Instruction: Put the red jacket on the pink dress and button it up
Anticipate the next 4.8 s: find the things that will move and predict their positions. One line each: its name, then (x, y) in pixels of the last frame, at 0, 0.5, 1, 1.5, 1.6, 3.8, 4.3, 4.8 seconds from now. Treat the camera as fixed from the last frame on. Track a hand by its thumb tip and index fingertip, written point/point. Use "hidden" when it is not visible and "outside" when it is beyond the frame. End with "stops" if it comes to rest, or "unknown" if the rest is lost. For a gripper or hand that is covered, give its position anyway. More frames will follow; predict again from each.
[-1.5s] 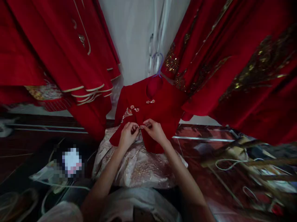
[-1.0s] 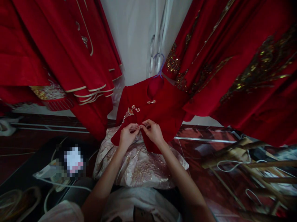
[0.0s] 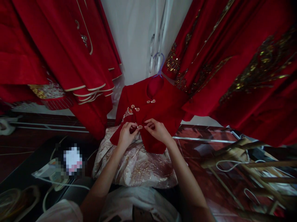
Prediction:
red jacket with floral clasps: (150, 112) (150, 112) (150, 112) (152, 112) (152, 112) (156, 91) (117, 118) (117, 118)
pink brocade dress: (140, 162) (140, 162) (140, 162) (140, 162) (140, 162) (145, 146) stops
left hand: (139, 128)/(137, 127) (139, 126)/(138, 125) (136, 110)/(137, 109) (146, 106)/(149, 103) (151, 104)/(153, 100) (136, 92)/(134, 91) (133, 90)/(133, 93) (122, 96)/(121, 100)
right hand: (146, 126)/(145, 123) (143, 127)/(143, 126) (147, 127)/(147, 124) (147, 127)/(147, 124) (148, 128)/(148, 124) (181, 89)/(180, 95) (183, 93)/(182, 94) (188, 104)/(187, 106)

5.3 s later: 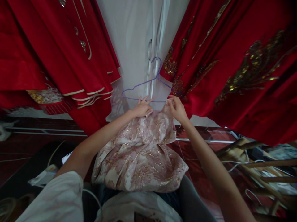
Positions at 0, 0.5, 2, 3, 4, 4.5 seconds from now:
left hand: (152, 111)/(150, 113) (150, 116)/(149, 117) (119, 103)/(121, 103) (129, 91)/(132, 95) (118, 114)/(120, 116) unknown
right hand: (170, 101)/(168, 101) (195, 104)/(194, 105) (181, 91)/(181, 94) stops

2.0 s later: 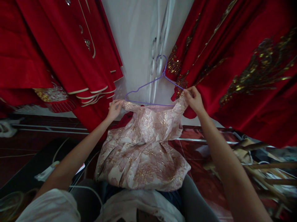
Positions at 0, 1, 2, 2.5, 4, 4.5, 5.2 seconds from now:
red jacket with floral clasps: (122, 121) (122, 121) (119, 119) hidden (138, 100) (130, 96) (147, 90)
pink brocade dress: (146, 147) (145, 148) (145, 143) (143, 147) hidden (146, 153) (146, 153)
left hand: (122, 102)/(124, 102) (132, 90)/(135, 94) (121, 113)/(122, 115) unknown

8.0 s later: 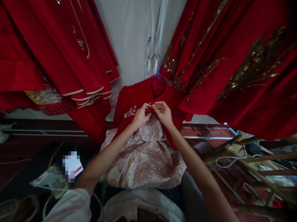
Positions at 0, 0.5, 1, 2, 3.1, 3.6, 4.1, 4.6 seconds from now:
red jacket with floral clasps: (148, 100) (147, 99) (148, 97) (150, 111) (149, 109) (148, 118) (147, 118) (147, 111)
left hand: (151, 114)/(151, 108) (153, 109)/(153, 109) (154, 108)/(155, 109) (163, 119)/(165, 117) (136, 112)/(134, 108) (136, 107)/(137, 107) (137, 109)/(136, 108) (134, 117)/(131, 116)
right hand: (154, 107)/(155, 104) (156, 106)/(155, 103) (155, 106)/(155, 100) (174, 109)/(170, 109) (143, 118)/(143, 116) (141, 108)/(140, 106) (141, 108)/(139, 106) (146, 117)/(144, 114)

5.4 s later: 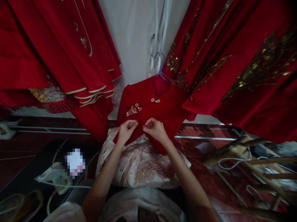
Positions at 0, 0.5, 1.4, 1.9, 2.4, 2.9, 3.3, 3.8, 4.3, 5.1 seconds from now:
red jacket with floral clasps: (151, 112) (151, 112) (151, 110) (150, 111) (152, 111) (151, 111) (153, 112) (154, 114) (152, 95) (151, 94)
left hand: (138, 124)/(137, 122) (138, 125)/(137, 122) (136, 124)/(134, 120) (139, 124)/(137, 124) (138, 113)/(139, 110) (141, 107)/(142, 107) (155, 104)/(157, 100) (156, 102)/(160, 102) (150, 94)/(148, 94) (132, 91)/(130, 94)
right hand: (144, 127)/(146, 126) (140, 122)/(140, 121) (146, 121)/(144, 120) (150, 122)/(149, 121) (152, 121)/(151, 121) (152, 122)/(151, 121) (153, 121)/(151, 120) (160, 110)/(159, 107) (160, 96)/(172, 94) (184, 81)/(185, 94)

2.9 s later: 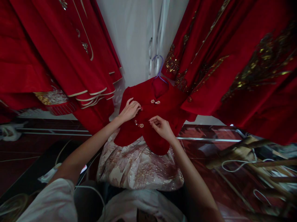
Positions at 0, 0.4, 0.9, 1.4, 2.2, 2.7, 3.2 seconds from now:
red jacket with floral clasps: (150, 112) (152, 113) (151, 115) (151, 97) (150, 96) (123, 120) (123, 120)
pink brocade dress: (141, 163) (141, 163) (141, 163) (141, 163) (141, 163) (145, 148) (145, 147)
left hand: (140, 109)/(141, 108) (154, 105)/(156, 101) (156, 103)/(159, 103) (149, 95)/(147, 95) (132, 93)/(130, 95) (132, 93)/(133, 99) (127, 86)/(129, 92)
right hand: (151, 123)/(150, 122) (152, 122)/(151, 121) (158, 111)/(157, 108) (160, 97)/(171, 95) (183, 82)/(184, 95) (186, 86)/(186, 97) (187, 93)/(188, 95)

